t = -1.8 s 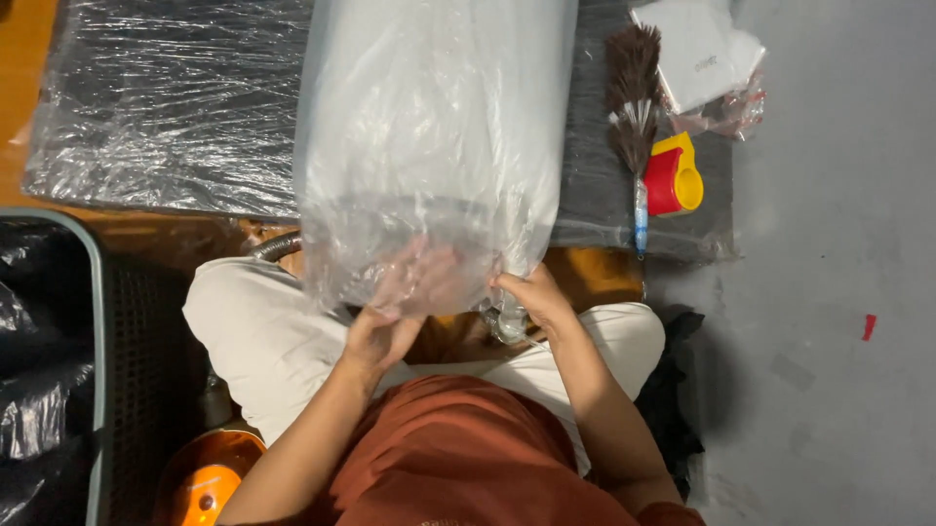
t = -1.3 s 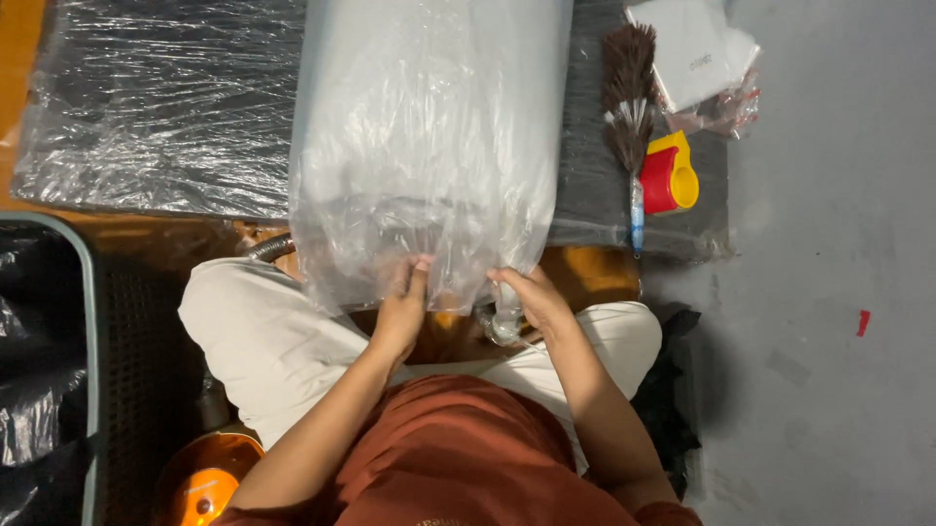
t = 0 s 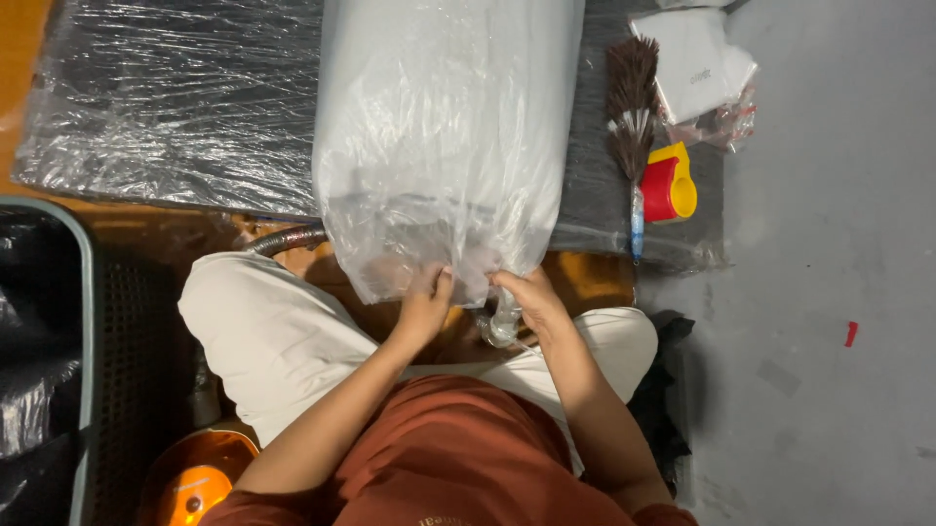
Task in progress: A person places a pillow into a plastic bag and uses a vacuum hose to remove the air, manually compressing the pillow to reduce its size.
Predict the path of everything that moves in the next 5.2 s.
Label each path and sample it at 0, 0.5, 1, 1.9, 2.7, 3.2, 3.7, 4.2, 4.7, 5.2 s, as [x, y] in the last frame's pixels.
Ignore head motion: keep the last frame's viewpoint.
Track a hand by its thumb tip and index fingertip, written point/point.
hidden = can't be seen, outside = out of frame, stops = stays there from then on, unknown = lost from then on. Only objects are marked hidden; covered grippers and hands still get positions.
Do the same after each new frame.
white pillow in clear plastic bag: [446, 99] [451, 98] [455, 102] [462, 100] [462, 100] [468, 102] [455, 86] [454, 61] [486, 78] [473, 83]
ribbed vacuum hose: [499, 327] [494, 326] [494, 324] [495, 326] [493, 324] [488, 328] [482, 332] [464, 344] [476, 350] [465, 343]
left hand: [449, 270]/[454, 274] [459, 282]/[458, 278] [433, 327]/[431, 300] [389, 216]/[344, 199] [421, 237]/[383, 235] [425, 259]/[416, 260] [441, 267]/[433, 274] [450, 272]/[441, 283] [434, 295]/[426, 289] [428, 217]/[405, 225]
right hand: [487, 279]/[498, 256] [453, 260]/[491, 239] [464, 272]/[496, 246] [463, 276]/[488, 253] [463, 272]/[487, 255] [472, 247]/[492, 248] [452, 265]/[480, 247] [432, 261]/[460, 241] [427, 270]/[467, 249] [439, 262]/[461, 244]

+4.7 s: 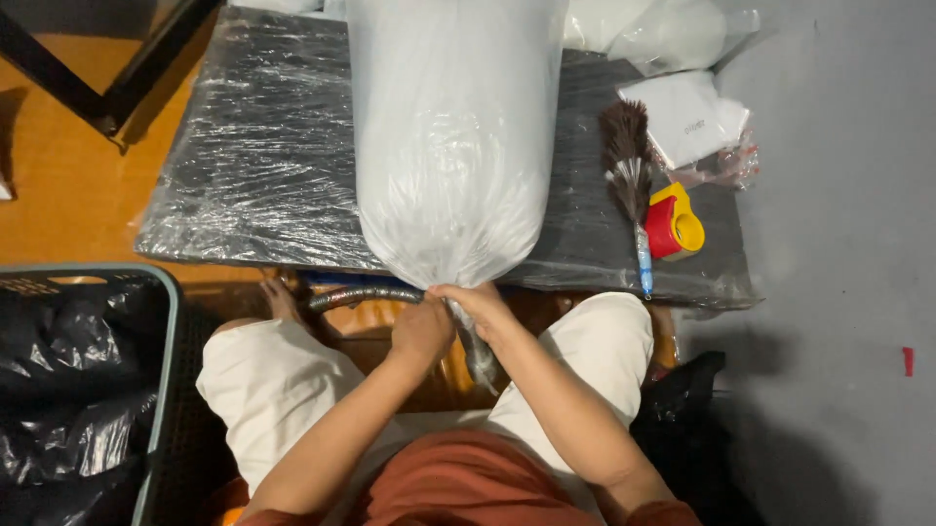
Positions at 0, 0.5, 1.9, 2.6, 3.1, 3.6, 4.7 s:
white pillow in clear plastic bag: [455, 117] [443, 122] [399, 168] [381, 153] [458, 114] [489, 109] [476, 100]
ribbed vacuum hose: [480, 362] [469, 357] [442, 369] [431, 371] [480, 346] [510, 334] [508, 328]
left hand: [435, 314]/[429, 311] [416, 241]/[400, 252] outside outside [288, 369]/[318, 350] [468, 174]/[427, 132] [491, 149]/[466, 101]
right hand: [422, 289]/[464, 270] [435, 283]/[459, 266] [430, 281]/[430, 283] [415, 284]/[417, 296] [453, 273]/[462, 280] [477, 272]/[473, 270] [473, 276]/[472, 276]

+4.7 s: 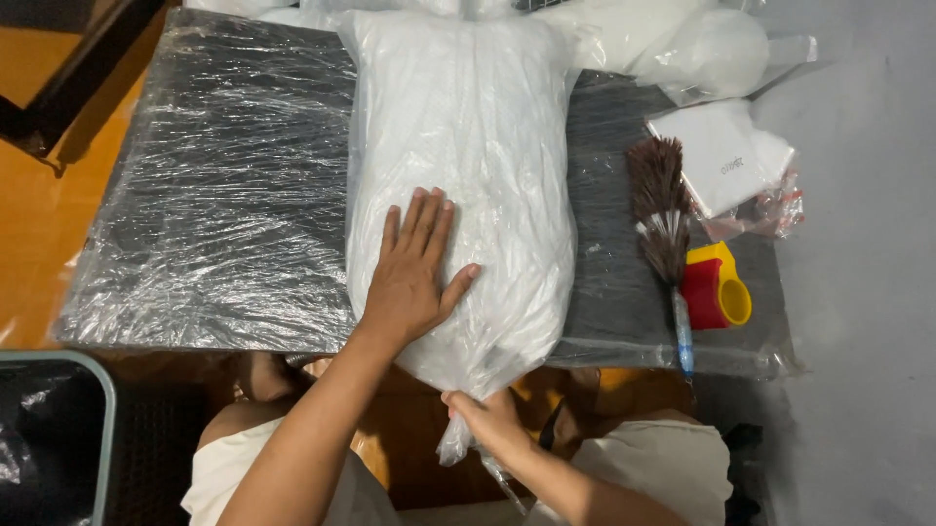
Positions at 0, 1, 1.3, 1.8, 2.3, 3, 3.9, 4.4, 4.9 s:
right hand: [453, 397]/[453, 390] [452, 397]/[451, 399] [451, 398]/[449, 403] [451, 397]/[452, 391] [450, 397]/[452, 399] [450, 397]/[450, 404] stops

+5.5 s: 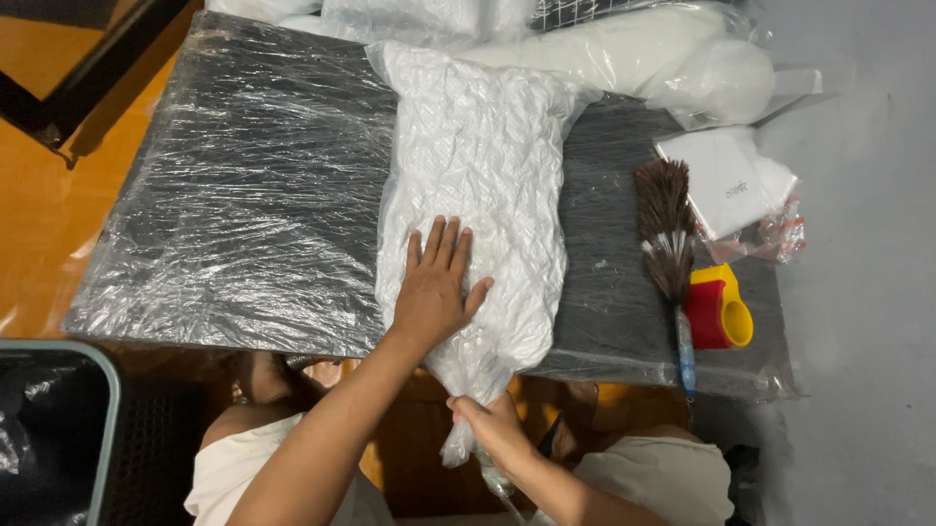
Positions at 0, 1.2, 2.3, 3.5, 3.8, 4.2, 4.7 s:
white pillow in clear plastic bag: [472, 212] [475, 226] [463, 202] [456, 198] [462, 201] [465, 188] [471, 179]
ribbed vacuum hose: [496, 475] [494, 478] hidden [529, 415] [518, 424] [533, 407] [531, 413]
left hand: [489, 280]/[463, 230] [378, 196]/[380, 213] [353, 99]/[357, 95] [543, 183]/[547, 173] [559, 173]/[561, 153] [557, 151]/[550, 142] [563, 132]/[564, 127]
right hand: [458, 402]/[457, 408] [459, 405]/[459, 403] [450, 401]/[452, 389] [445, 387]/[459, 384] [430, 383]/[439, 385] [448, 376]/[472, 390] [455, 384]/[487, 384]

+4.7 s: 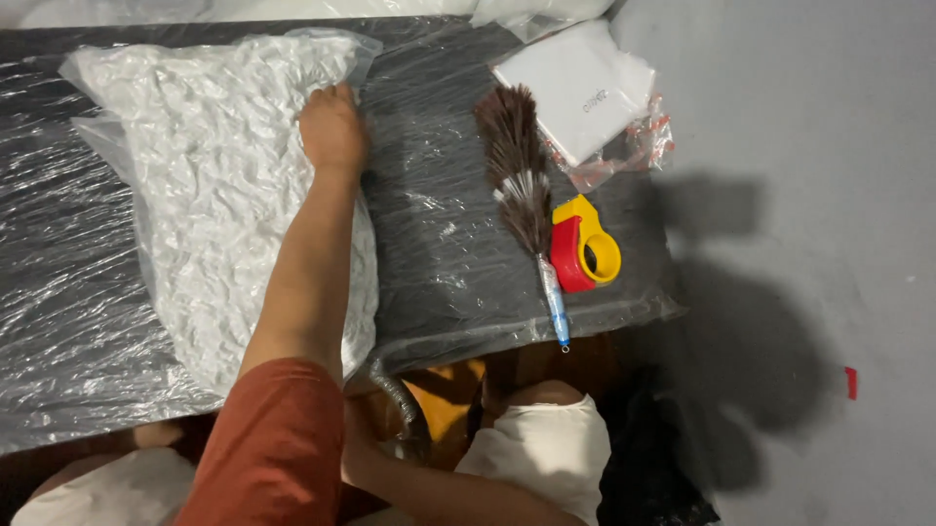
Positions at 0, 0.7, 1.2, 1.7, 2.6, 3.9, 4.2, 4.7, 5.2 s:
white pillow in clear plastic bag: [241, 202] [254, 280] [247, 281] [242, 268] [240, 270] [239, 271] [238, 271] [255, 262] [240, 270]
ribbed vacuum hose: [411, 435] [399, 495] outside outside outside stops
left hand: [346, 108]/[346, 101] [197, 311]/[122, 294] [278, 346]/[214, 292] [277, 335]/[213, 282] stops
right hand: [313, 440]/[356, 421] [303, 499]/[308, 480] [309, 492]/[328, 468] [310, 487]/[331, 466] [307, 492]/[310, 484] [309, 490]/[312, 484] stops

